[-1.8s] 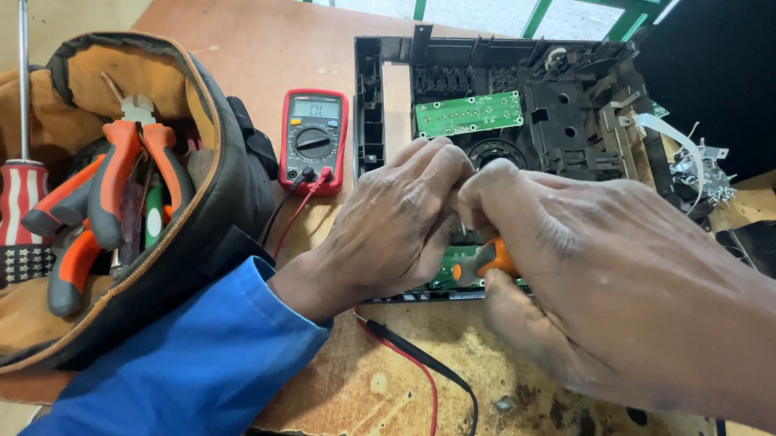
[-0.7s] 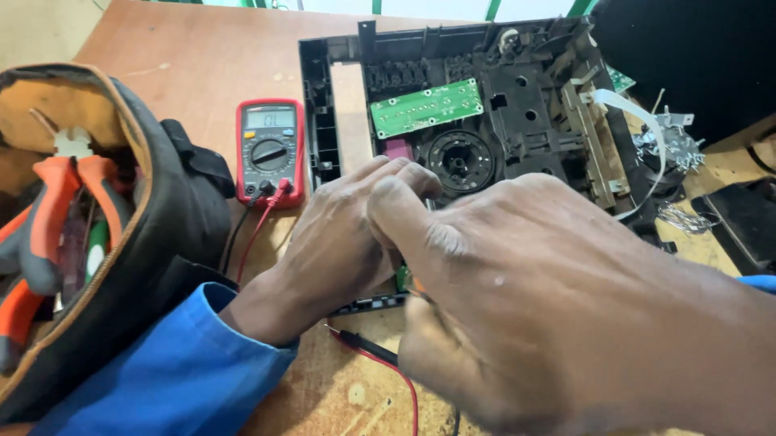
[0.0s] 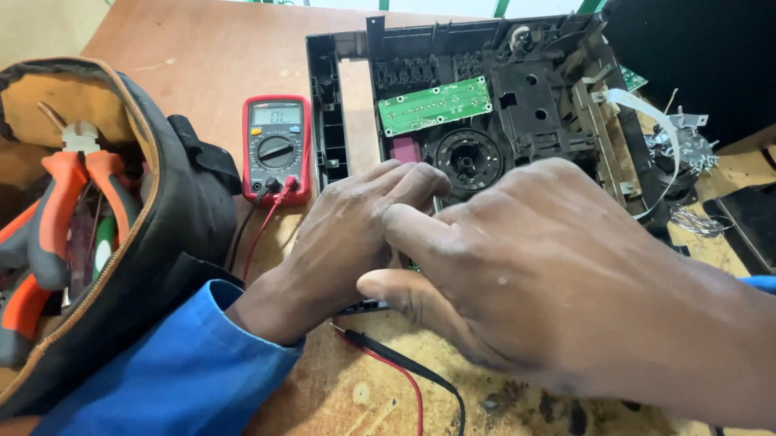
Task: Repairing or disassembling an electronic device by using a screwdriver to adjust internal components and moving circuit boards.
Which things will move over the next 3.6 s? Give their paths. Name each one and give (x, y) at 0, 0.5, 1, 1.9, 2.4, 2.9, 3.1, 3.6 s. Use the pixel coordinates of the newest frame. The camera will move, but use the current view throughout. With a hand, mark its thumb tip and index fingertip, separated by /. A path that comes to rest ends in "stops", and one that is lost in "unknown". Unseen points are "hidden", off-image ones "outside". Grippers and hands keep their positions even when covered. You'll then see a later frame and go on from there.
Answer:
orange and grey screwdriver: (447, 271) (462, 261) outside (728, 168) (731, 168) (631, 191) (566, 206) (540, 206)
left hand: (444, 226)/(441, 202) (409, 217)/(438, 192) (389, 184)/(423, 178) (396, 188)/(428, 184) (387, 203)/(427, 194) (444, 210)/(446, 179) (468, 240)/(462, 205) (446, 243)/(448, 221)
right hand: (369, 290)/(440, 256) (412, 264)/(449, 239) outside (694, 170)/(700, 160) (696, 167)/(693, 161) (612, 161)/(597, 156) (486, 221)/(477, 230) (482, 233)/(455, 233)

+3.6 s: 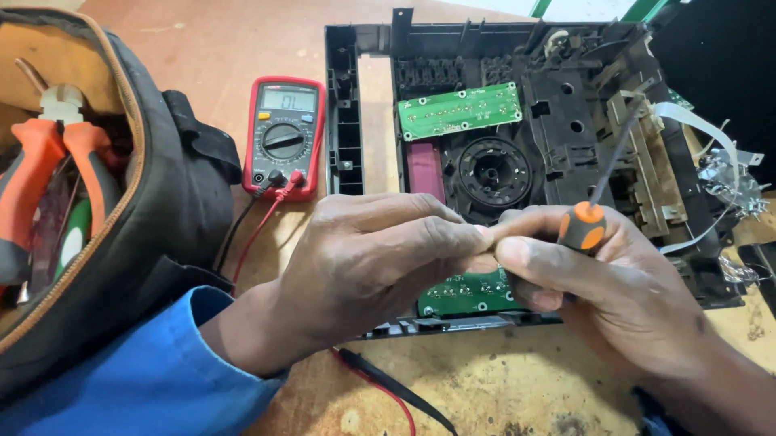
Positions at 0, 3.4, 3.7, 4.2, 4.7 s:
orange and grey screwdriver: (584, 225) (585, 278) (581, 279) (589, 290) (586, 285)
left hand: (477, 263)/(478, 237) (459, 266)/(444, 268) (506, 304)/(516, 296) (561, 317)/(535, 302) (535, 309)/(536, 302)
right hand: (512, 253)/(477, 251) (539, 304)/(564, 248) (571, 296)/(567, 258) (564, 285)/(593, 263) (563, 308)/(586, 258)

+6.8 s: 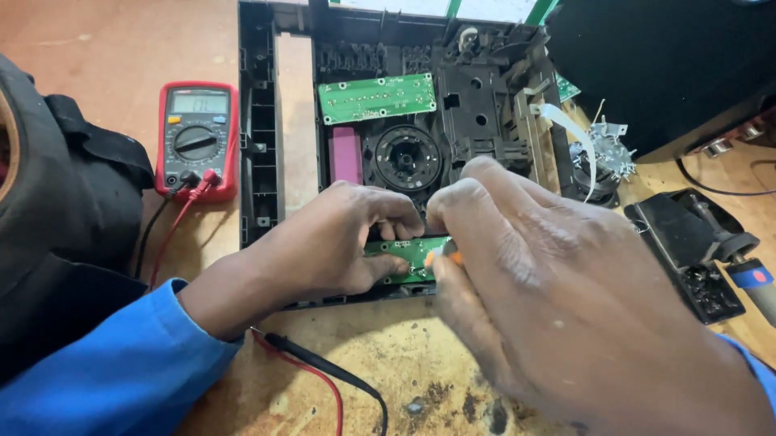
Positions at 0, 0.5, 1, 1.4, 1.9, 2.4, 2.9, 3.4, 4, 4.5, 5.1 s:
orange and grey screwdriver: (445, 253) (455, 258) (476, 244) (475, 256) (460, 248) (453, 247) (458, 249) (701, 122) (647, 185) (659, 179) (693, 174)
left hand: (406, 271)/(417, 239) (405, 268)/(415, 238) (405, 271)/(412, 238) (405, 271)/(414, 238) (406, 271)/(416, 238) (404, 267)/(418, 236) (402, 267)/(416, 237) (411, 268)/(415, 235) (412, 240)/(415, 238) (395, 224)/(416, 222) (407, 229)/(414, 226)
right hand: (440, 260)/(456, 236) (405, 270)/(465, 246) (432, 252)/(469, 227) (439, 265)/(461, 230) (451, 258)/(465, 217) (439, 255)/(457, 225) (431, 253)/(456, 227) (676, 150)/(682, 121) (617, 180)/(626, 187) (628, 172)/(627, 189) (643, 159)/(636, 166)

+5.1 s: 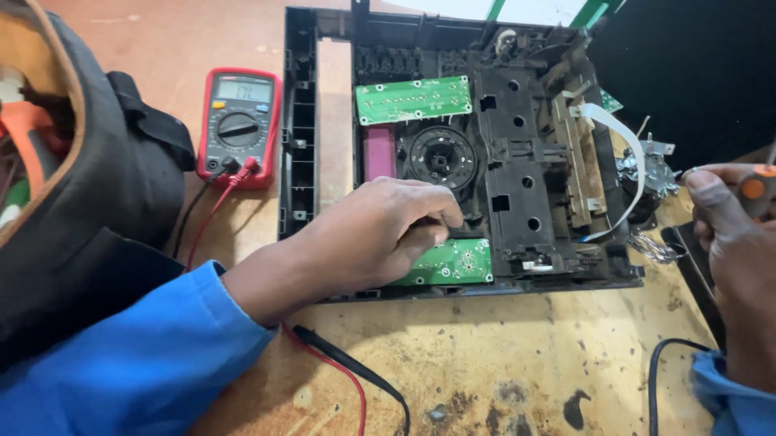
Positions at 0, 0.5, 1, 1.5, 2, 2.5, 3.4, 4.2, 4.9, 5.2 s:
orange and grey screwdriver: (757, 188) (549, 183) (528, 161) (588, 148) (579, 149) (573, 142) (563, 143) (537, 222) (507, 232) (485, 235)
small silver screw: (683, 177) (479, 187) (461, 170) (439, 150) (439, 157) (439, 152) (423, 153) (441, 241) (422, 250) (415, 252)
left hand: (442, 232)/(450, 229) (463, 203)/(478, 178) (452, 172)/(457, 174) (437, 160)/(420, 152) (437, 160)/(419, 154) (436, 161)/(410, 151) (438, 165)/(403, 152) (395, 179)/(408, 145) (400, 180)/(415, 173) (424, 193)/(431, 188)
right hand: (698, 171)/(690, 179) (491, 211)/(491, 228) (522, 192)/(510, 165) (618, 158)/(617, 128) (614, 161)/(599, 122) (608, 139)/(584, 123) (593, 147)/(604, 109) (556, 224)/(593, 179) (523, 246)/(552, 189) (486, 266)/(480, 203)

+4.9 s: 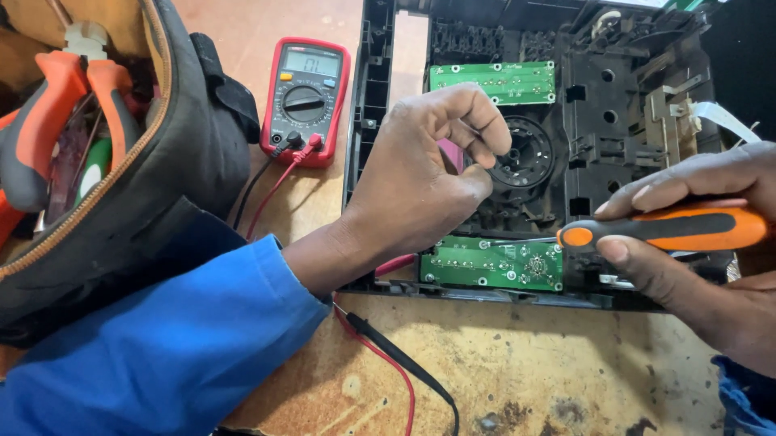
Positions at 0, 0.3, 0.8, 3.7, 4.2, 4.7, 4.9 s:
orange and grey screwdriver: (588, 235) (572, 236) (551, 208) hidden (548, 206) (548, 201) (550, 196)
left hand: (475, 166)/(497, 159) (498, 183)/(510, 178) (506, 233)/(508, 235) (568, 283)/(600, 97) (537, 249)/(600, 127) (553, 247)/(572, 172) (551, 249)/(577, 156)
right hand: (606, 252)/(652, 191) (568, 270)/(571, 199) (510, 238)/(564, 186) unknown

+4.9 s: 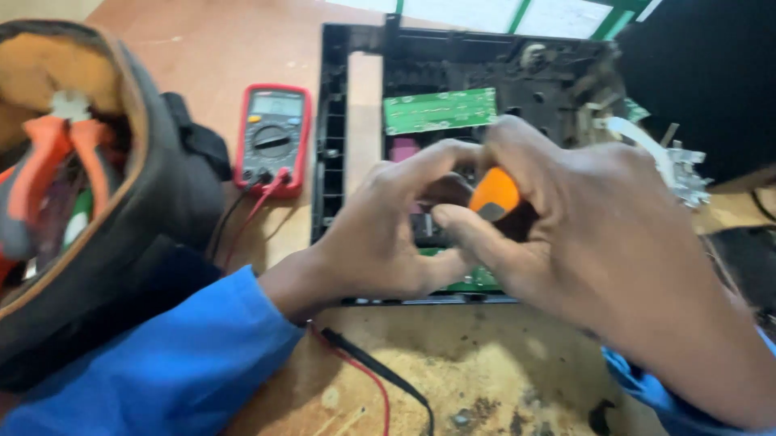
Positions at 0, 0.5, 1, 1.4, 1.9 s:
orange and grey screwdriver: (487, 203) outside (764, 196) (749, 198) outside
left hand: (488, 247)/(497, 169) (484, 219)/(483, 136) (486, 229)/(493, 179) (482, 232)/(494, 193) (477, 233)/(490, 192)
right hand: (454, 225)/(506, 192) outside (714, 202)/(717, 192) (709, 205)/(715, 181) (727, 181)/(725, 180)

